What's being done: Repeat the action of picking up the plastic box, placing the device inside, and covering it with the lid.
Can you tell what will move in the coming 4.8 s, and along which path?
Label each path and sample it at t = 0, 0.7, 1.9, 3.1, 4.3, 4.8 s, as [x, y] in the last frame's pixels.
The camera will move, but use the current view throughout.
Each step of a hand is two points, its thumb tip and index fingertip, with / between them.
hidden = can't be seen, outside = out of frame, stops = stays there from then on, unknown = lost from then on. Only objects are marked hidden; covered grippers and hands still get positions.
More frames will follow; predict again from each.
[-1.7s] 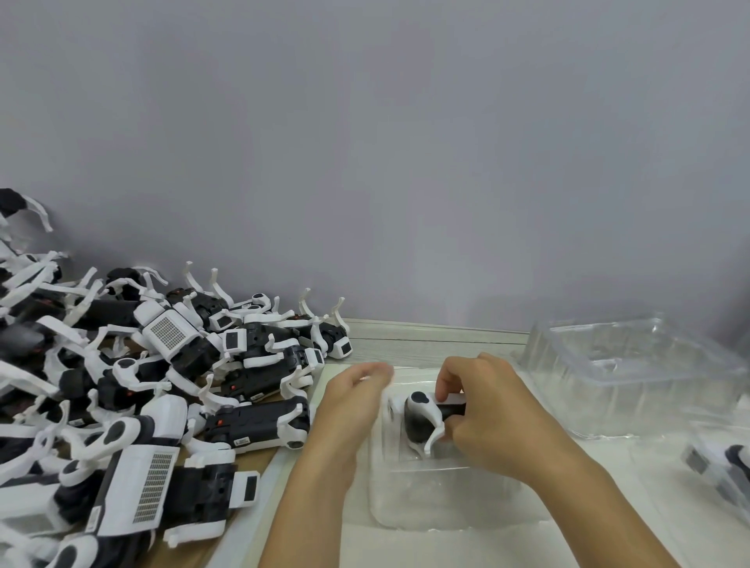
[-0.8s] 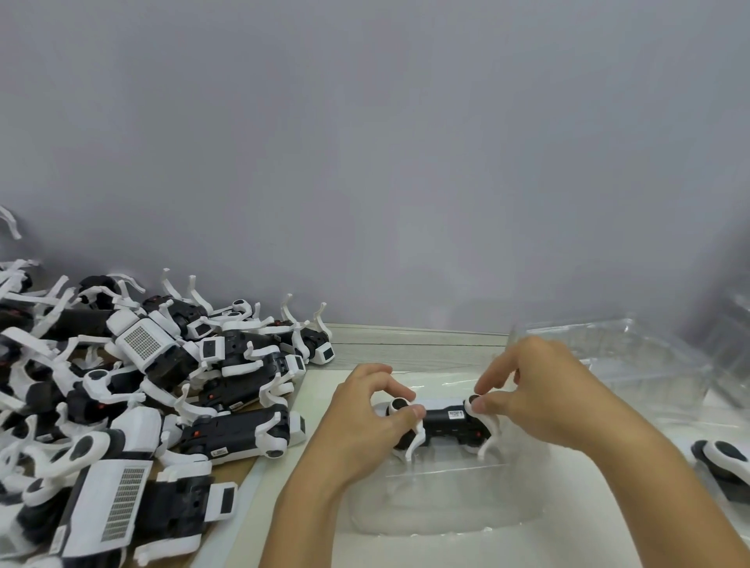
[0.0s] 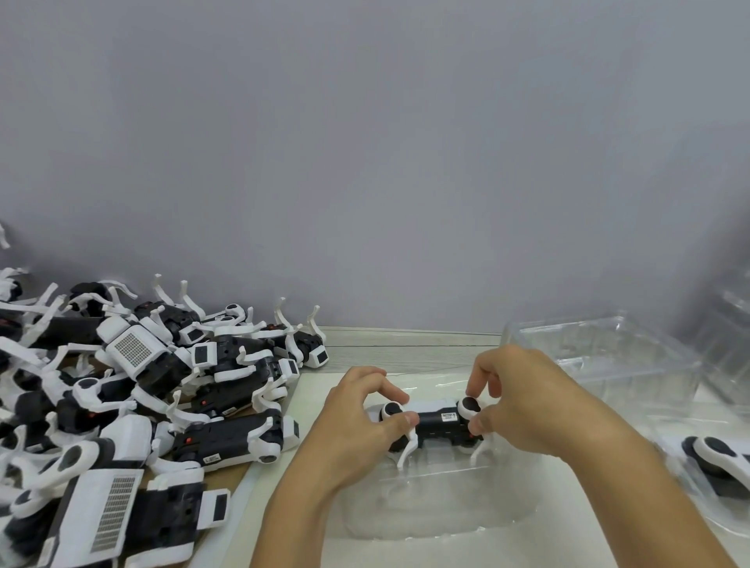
black-and-white robot dog device: [431, 425] [435, 416] [409, 418] [407, 402] [420, 405] [426, 405]
clear plastic tray: [439, 468] [440, 460] [416, 472] [408, 442] [422, 444] [430, 438]
left hand: [413, 412]/[407, 402] [436, 420]/[421, 402] [418, 417]/[388, 379] [396, 404]/[380, 375] [463, 461]/[429, 382] [471, 447]/[434, 384]
right hand: [463, 425]/[470, 396] [483, 398]/[466, 400] [426, 393]/[424, 391] [436, 382]/[439, 376] [431, 363]/[420, 375] [437, 354]/[425, 370]

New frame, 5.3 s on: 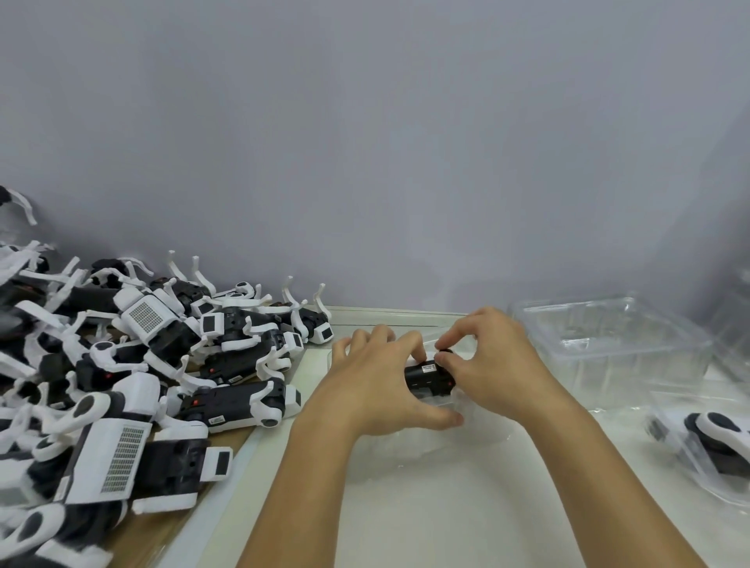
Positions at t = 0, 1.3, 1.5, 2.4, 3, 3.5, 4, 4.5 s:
black-and-white robot dog device: [424, 378] [438, 286] [435, 279] [364, 274] [378, 273] [380, 281] [399, 315] [424, 372]
clear plastic tray: [428, 416] [448, 293] [447, 287] [347, 285] [365, 287] [369, 292] [402, 326] [428, 408]
left hand: [464, 419]/[430, 365] [482, 346]/[436, 284] [480, 338]/[436, 279] [297, 277]/[364, 274] [321, 270]/[377, 268] [338, 271]/[381, 274] [406, 307]/[398, 307] [470, 400]/[438, 362]
right hand: [436, 348]/[436, 345] [528, 252]/[508, 227] [554, 254]/[526, 226] [406, 331]/[388, 283] [393, 362]/[392, 276] [393, 347]/[401, 285] [526, 296]/[481, 244] [491, 278]/[462, 246]

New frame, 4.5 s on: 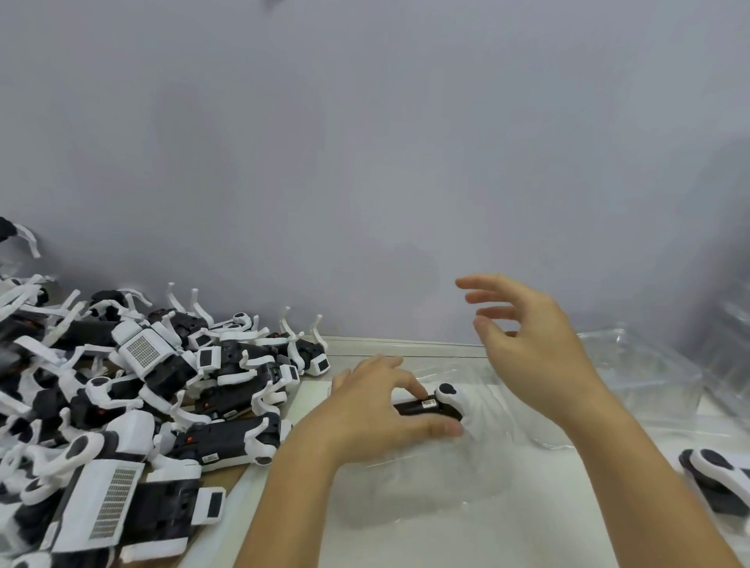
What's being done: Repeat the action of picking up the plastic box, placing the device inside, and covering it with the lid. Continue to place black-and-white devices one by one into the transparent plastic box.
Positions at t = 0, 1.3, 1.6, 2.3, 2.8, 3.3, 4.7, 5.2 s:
black-and-white robot dog device: [420, 406] [396, 414] [406, 442] [454, 473] [590, 494] [642, 517] outside outside
clear plastic tray: [424, 445] [409, 453] [407, 478] [479, 523] [558, 544] outside hidden hidden
clear plastic box: [615, 384] [615, 384] [615, 384] [615, 384] [615, 384] [615, 384] [614, 425] [542, 459]
left hand: [465, 438]/[434, 397] [356, 372]/[365, 369] [363, 380]/[375, 387] [414, 408]/[432, 413] [391, 432]/[411, 459] [450, 490]/[485, 493] [403, 472]/[448, 460] [417, 452]/[422, 451]
right hand: [482, 314]/[454, 284] [377, 398]/[370, 384] [368, 339]/[350, 323] [472, 406]/[447, 376] [486, 412]/[454, 392] [483, 401]/[451, 395] [528, 412]/[508, 364] [482, 414]/[455, 390]

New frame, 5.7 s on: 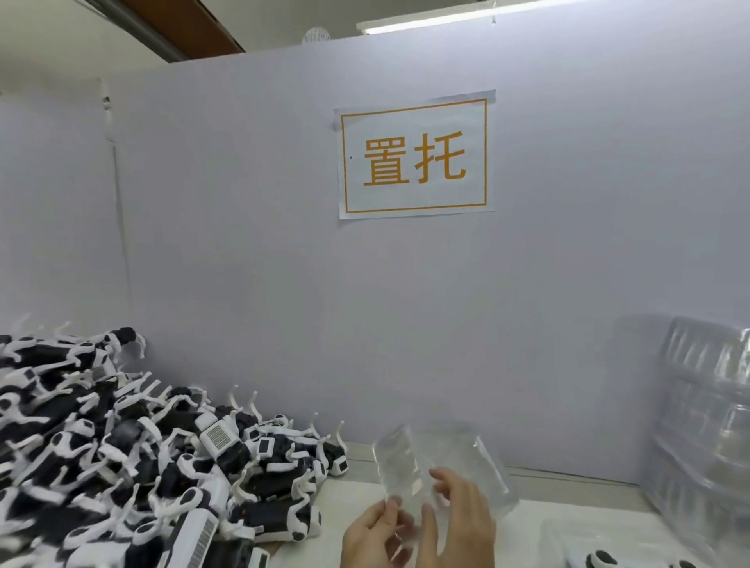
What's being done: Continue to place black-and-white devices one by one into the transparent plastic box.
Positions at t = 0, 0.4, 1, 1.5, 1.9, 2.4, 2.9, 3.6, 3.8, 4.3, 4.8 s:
clear plastic box: [445, 471] [442, 479] [430, 472] [412, 466] [407, 480] [399, 502] [423, 496] [588, 504] stops
clear plastic tray: [445, 468] [443, 477] [430, 469] [422, 460] [520, 425] [508, 428] [517, 429] [456, 460] [424, 483] [422, 563] [433, 567]
left hand: [405, 513]/[419, 523] [409, 505]/[413, 508] [404, 492]/[418, 495] [363, 481]/[381, 483] [354, 504]/[369, 499] [359, 485]/[345, 493] [368, 472]/[360, 481] [360, 448]/[375, 448] [354, 431]/[360, 425] [374, 483]/[362, 460] [298, 512]/[313, 501]
right hand: [424, 514]/[426, 478] [454, 524]/[457, 477] [443, 500]/[453, 469] [452, 481]/[459, 460] [536, 437]/[539, 423] [569, 440]/[556, 423] [579, 444]/[563, 427] [474, 426]/[470, 421] [398, 476]/[406, 457] [424, 505]/[406, 505] [436, 499]/[418, 501]

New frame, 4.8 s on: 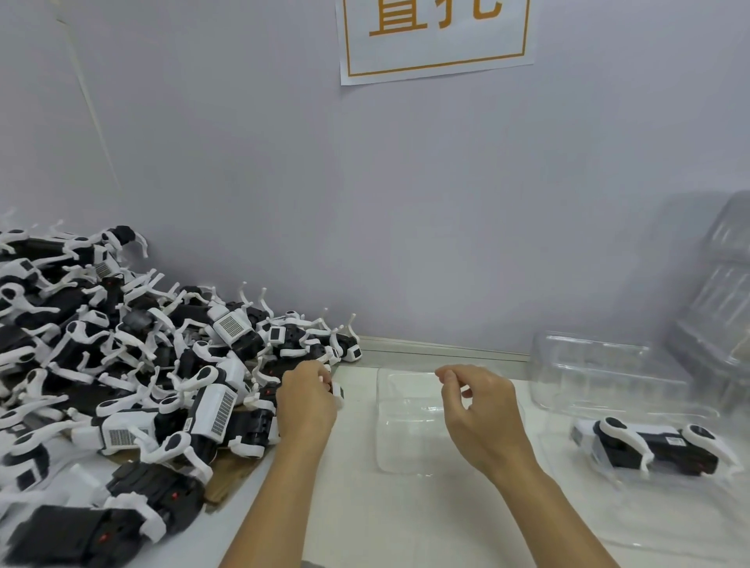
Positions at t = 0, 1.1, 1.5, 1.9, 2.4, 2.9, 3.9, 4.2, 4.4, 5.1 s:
clear plastic tray: [436, 424] [436, 424] [436, 424] [436, 424] [436, 424] [436, 424] [446, 433] stops
black-and-white robot dog device: [302, 392] [463, 320] [456, 336] [452, 334] [458, 313] [444, 350] [435, 385] [437, 390] [436, 390] [436, 397]
left hand: [313, 388]/[328, 380] [426, 325]/[402, 297] [439, 347]/[445, 292] [450, 347]/[446, 309] [372, 332]/[379, 330] [390, 385]/[395, 361] [392, 387]/[399, 362] [395, 383]/[399, 364] [398, 374]/[401, 367] [403, 372]/[396, 367]
right hand: [449, 374]/[431, 377] [467, 346]/[483, 303] [468, 356]/[454, 319] [452, 350]/[444, 312] [453, 319]/[464, 321] [454, 362]/[429, 345] [431, 392]/[422, 380] [430, 400]/[419, 386] [435, 407]/[417, 390] [438, 406]/[417, 395]

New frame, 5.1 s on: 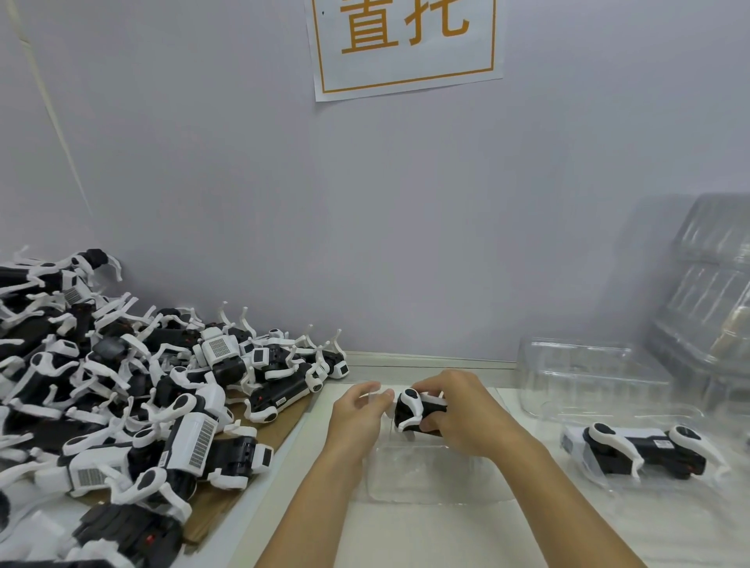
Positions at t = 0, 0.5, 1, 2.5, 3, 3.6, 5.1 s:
black-and-white robot dog device: [424, 412] [418, 421] [416, 429] [429, 428] [430, 429] [408, 428] [404, 429]
left hand: [391, 388]/[383, 383] [385, 407]/[378, 387] [382, 420]/[373, 396] [382, 416]/[375, 395] [382, 416]/[375, 396] [379, 419]/[375, 394] [379, 411]/[377, 391]
right hand: [427, 421]/[406, 411] [421, 423]/[404, 397] [415, 427]/[401, 396] [451, 402]/[462, 410] [423, 395]/[429, 369] [393, 412]/[392, 409] [399, 405]/[402, 428]

